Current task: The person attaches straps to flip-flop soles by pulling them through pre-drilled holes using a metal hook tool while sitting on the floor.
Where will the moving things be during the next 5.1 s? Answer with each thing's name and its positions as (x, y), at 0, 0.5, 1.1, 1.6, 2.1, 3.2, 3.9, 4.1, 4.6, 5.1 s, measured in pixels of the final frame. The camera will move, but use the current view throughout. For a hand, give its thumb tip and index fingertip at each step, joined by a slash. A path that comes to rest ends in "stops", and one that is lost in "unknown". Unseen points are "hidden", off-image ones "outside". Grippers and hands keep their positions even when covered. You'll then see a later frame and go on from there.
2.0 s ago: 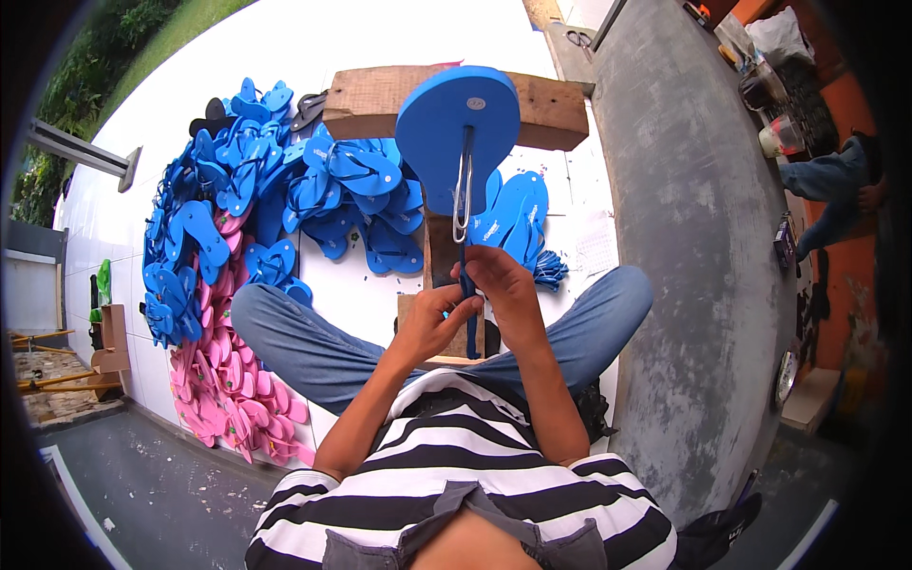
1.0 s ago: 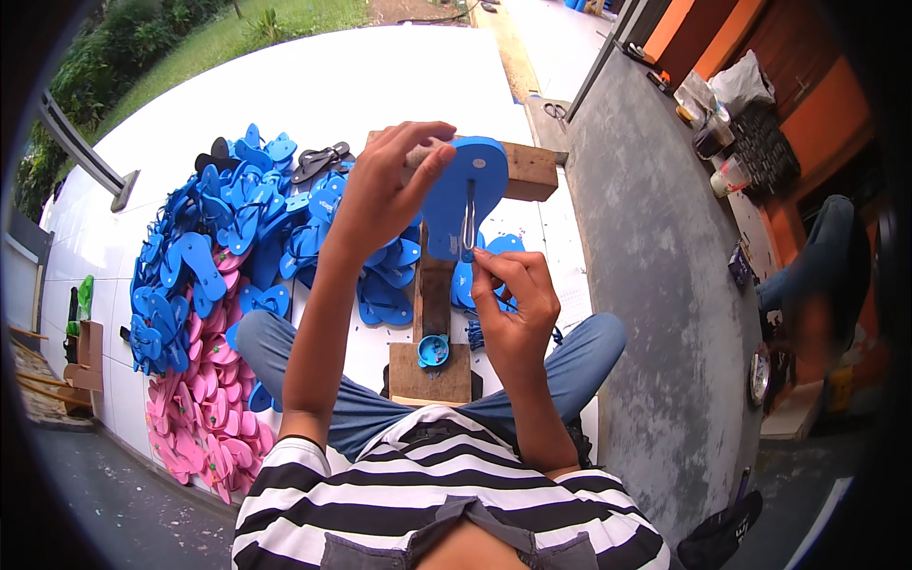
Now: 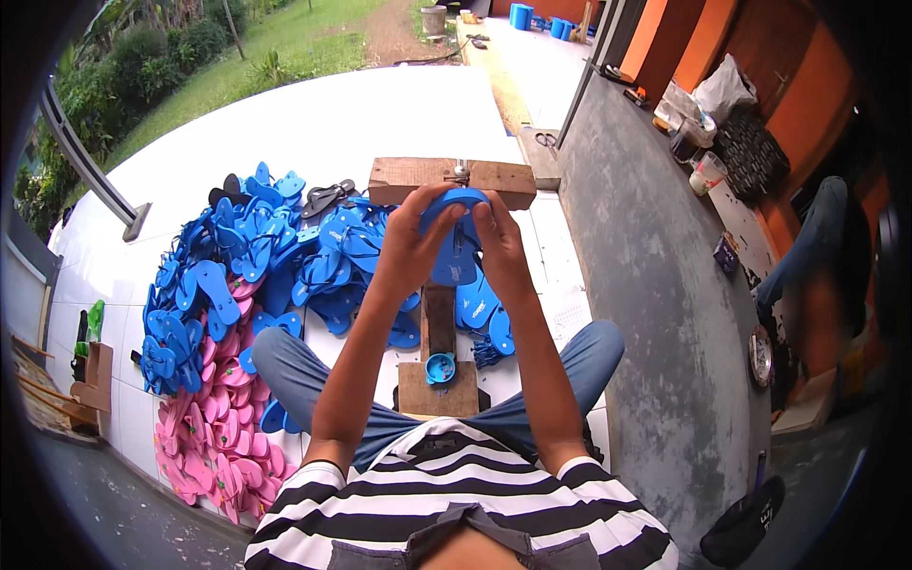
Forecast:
blue flip-flop sole: (455, 232) (466, 395) (442, 300) (449, 297) (458, 302) (467, 274) (475, 206) stops
blue flip-flop strap: (461, 364) (458, 431) (457, 343) (461, 345) (432, 346) hidden (458, 283) (457, 298) (453, 294) (446, 294)
left hand: (463, 209)/(457, 189) (476, 395)/(462, 374) (450, 300)/(447, 268) (450, 302)/(449, 268) (436, 311)/(414, 285) (446, 276)/(428, 249) (447, 222)/(436, 206) (445, 273)/(439, 261) (452, 324)/(451, 322) (443, 324)/(445, 325)
right hand: (480, 203)/(460, 197) (482, 401)/(470, 368) (456, 329)/(455, 326) (460, 312)/(458, 326) (470, 316)/(439, 314) (470, 304)/(485, 243) (470, 240)/(541, 218) (464, 289)/(487, 273) (471, 286)/(470, 271) (465, 242)/(457, 236)

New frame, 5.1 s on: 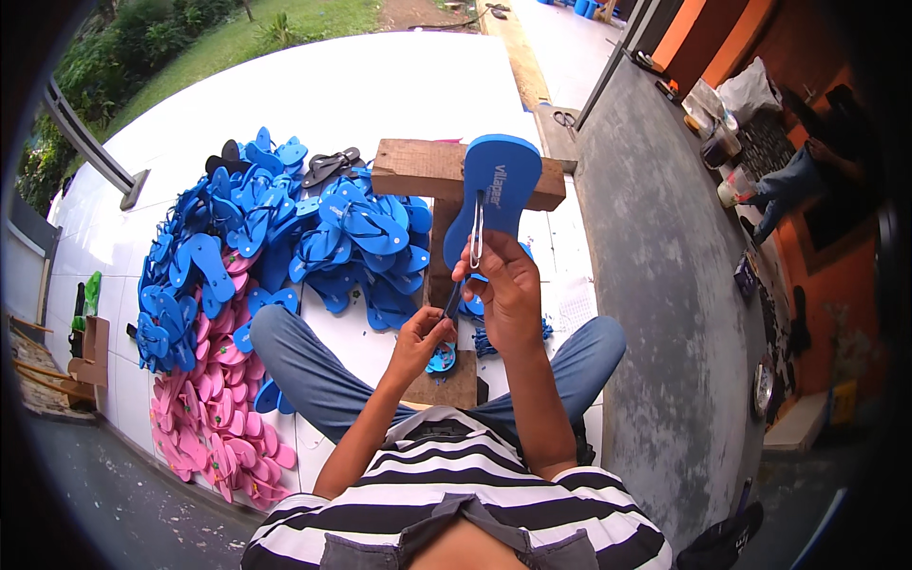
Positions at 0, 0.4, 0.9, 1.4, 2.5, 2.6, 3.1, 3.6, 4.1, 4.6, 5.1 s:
blue flip-flop sole: (493, 204) (493, 204) (493, 204) (493, 204) (493, 204) (493, 204) (487, 204) (493, 228) (475, 334) (458, 340) (479, 361)
blue flip-flop strap: (455, 296) (457, 310) (475, 278) (476, 311) (479, 314) (483, 312) (499, 310) (475, 324) (469, 376) (430, 355) (435, 360)
left hand: (448, 321)/(449, 320) (449, 341)/(448, 342) (410, 304)/(411, 298) (459, 320)/(466, 314) (431, 152)/(420, 145) (447, 137)/(439, 124) (490, 175)/(474, 168) (474, 203)/(493, 189) (451, 335)/(460, 300) (436, 336)/(439, 311) (467, 375)/(465, 355)
right hand: (481, 247)/(472, 238) (458, 316)/(466, 306) (492, 315)/(488, 325) (483, 305)/(480, 283) (484, 268)/(478, 270) (484, 268)/(478, 269) (488, 237)/(487, 246) (493, 222)/(500, 171) (460, 351)/(462, 303) (447, 346)/(455, 321) (461, 353)/(489, 334)

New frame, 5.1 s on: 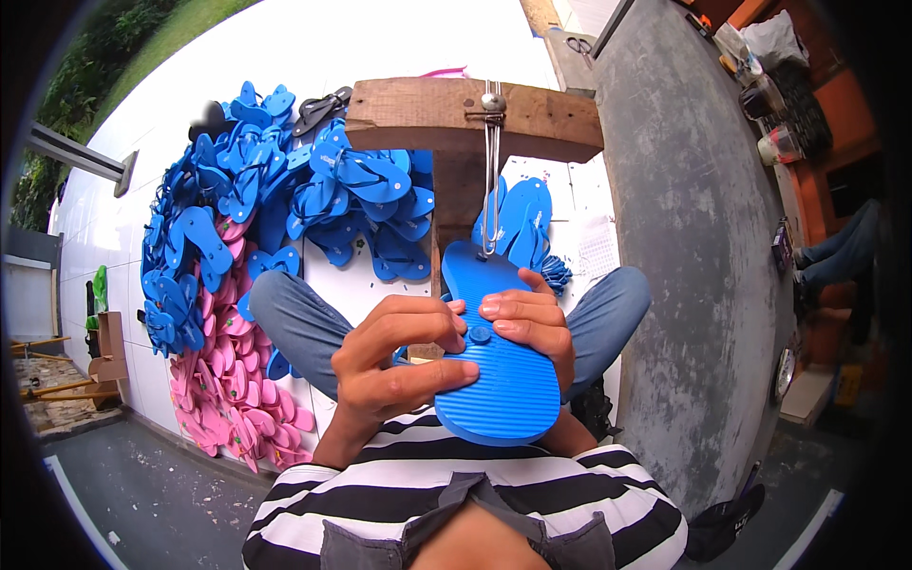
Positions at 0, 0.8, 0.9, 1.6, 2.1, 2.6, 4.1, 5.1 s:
blue flip-flop sole: (492, 346) (443, 276) (433, 266) (416, 244) (438, 269) (452, 267) (452, 151) (455, 151)
blue flip-flop strap: (442, 342) (452, 356) (445, 367) (435, 318) hidden hidden (471, 258) (447, 229)
left hand: (477, 376)/(473, 364) (423, 281)/(408, 258) (413, 273)/(397, 252) (398, 245)/(382, 234) (430, 292)/(422, 260) (473, 281)/(437, 249) (518, 292)/(519, 283) (476, 90)/(471, 71)
right hand: (469, 349)/(504, 329) (437, 296)/(477, 249) (428, 304)/(457, 269) (416, 301)/(425, 285) (473, 275)/(487, 253) (490, 265)/(509, 254) (561, 279)/(548, 274) (496, 229)/(483, 254)

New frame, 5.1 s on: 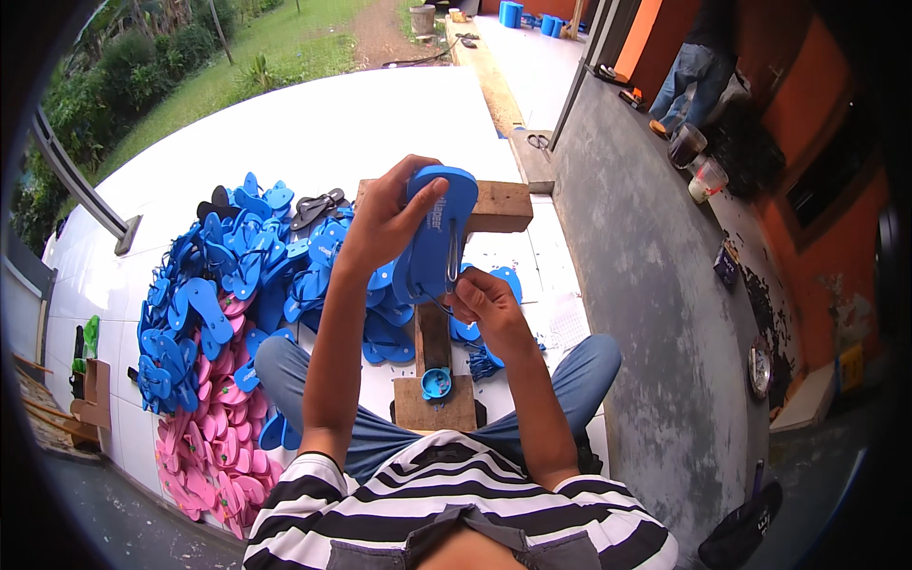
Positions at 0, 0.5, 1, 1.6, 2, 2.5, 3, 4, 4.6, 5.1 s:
blue flip-flop sole: (433, 235) (443, 255) (446, 254) (430, 298) (426, 301) (433, 369) (461, 370) (410, 355) (380, 352) (379, 362)
blue flip-flop strap: (428, 285) hidden hidden hidden hidden (456, 393) (445, 380) (431, 364) (386, 336) (370, 353)
blue flip-flop with strap: (506, 288) (506, 288) (506, 288) (506, 288) (506, 288) (506, 288) (506, 288) (506, 288) (502, 308) (499, 303)
left hand: (444, 183)/(441, 171) (444, 230)/(437, 218) (444, 227)/(434, 219) (413, 274)/(406, 270) (420, 293)/(409, 286) (423, 376)/(417, 356) (471, 399)/(459, 380) (389, 320)/(378, 312) (335, 380)/(342, 368) (394, 396)/(391, 379)
right hand: (463, 282)/(455, 304) (485, 266)/(475, 258) (490, 218)/(443, 225) (466, 275)/(430, 263) (478, 275)/(421, 260) (478, 363)/(436, 335) (470, 371)/(484, 343) (451, 365)/(444, 369) (480, 339)/(513, 329) (487, 330)/(517, 324)

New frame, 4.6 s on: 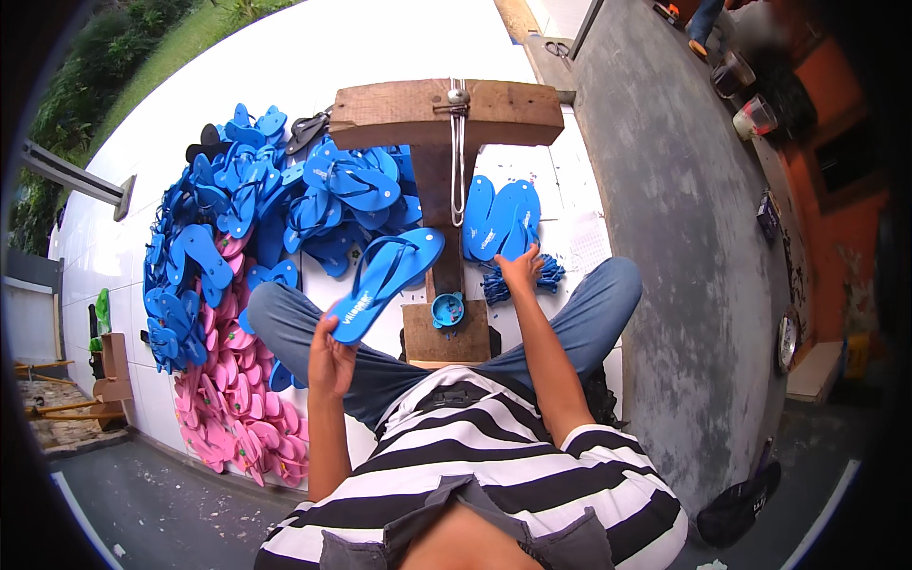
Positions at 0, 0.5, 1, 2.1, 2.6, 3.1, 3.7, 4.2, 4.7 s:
blue flip-flop sole: (385, 282) (383, 293) (366, 261) (380, 274) (350, 183) stops
blue flip-flop strap: (390, 264) (374, 283) (371, 252) (385, 267) (357, 183) stops
blue flip-flop with strap: (520, 228) (519, 222) (461, 314) (386, 280) (356, 193) stops
blue flip-flop sole: (499, 221) (499, 221) (499, 221) (499, 221) (499, 221) (507, 216) (518, 208) (507, 190) (507, 190)
left hand: (336, 319)/(344, 303) (403, 329)/(399, 310) (387, 304)/(391, 283) (389, 301)/(396, 295) (373, 234)/(361, 230) (415, 294)/(411, 289) (421, 290)/(416, 291) (431, 293)/(423, 294) (423, 278)/(409, 269)
right hand: (496, 259)/(531, 249) (503, 250)/(536, 244) (485, 377)/(498, 333) (410, 323)/(444, 265) (477, 295)/(480, 291) (474, 244)/(510, 238) (519, 239)/(529, 240) (468, 260)/(488, 241) (483, 230)/(489, 223)

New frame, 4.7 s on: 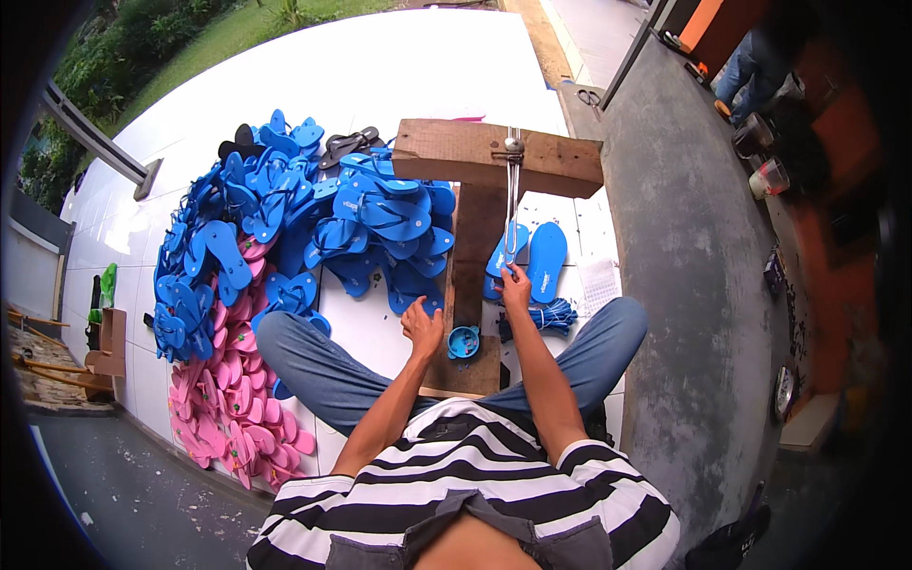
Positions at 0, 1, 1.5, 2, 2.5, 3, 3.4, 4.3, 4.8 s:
blue flip-flop sole: (506, 259) (548, 255) (542, 146) (546, 116) (532, 191) (500, 148) (510, 177) (504, 152) (504, 165)
left hand: (439, 311)/(426, 300) (483, 331)/(488, 307) (506, 287)/(491, 250) (510, 260)/(485, 188) (492, 261)/(479, 130) (497, 183)/(460, 114) (494, 169)/(471, 124) (478, 183)/(482, 150) (471, 179)/(467, 144)
right hand: (501, 270)/(507, 264) (506, 315)/(520, 292) (518, 284)/(535, 258) (517, 277)/(577, 236) (510, 274)/(610, 160) (513, 203)/(591, 152) (520, 196)/(596, 152) (515, 291)/(546, 284) (527, 273)/(551, 288)

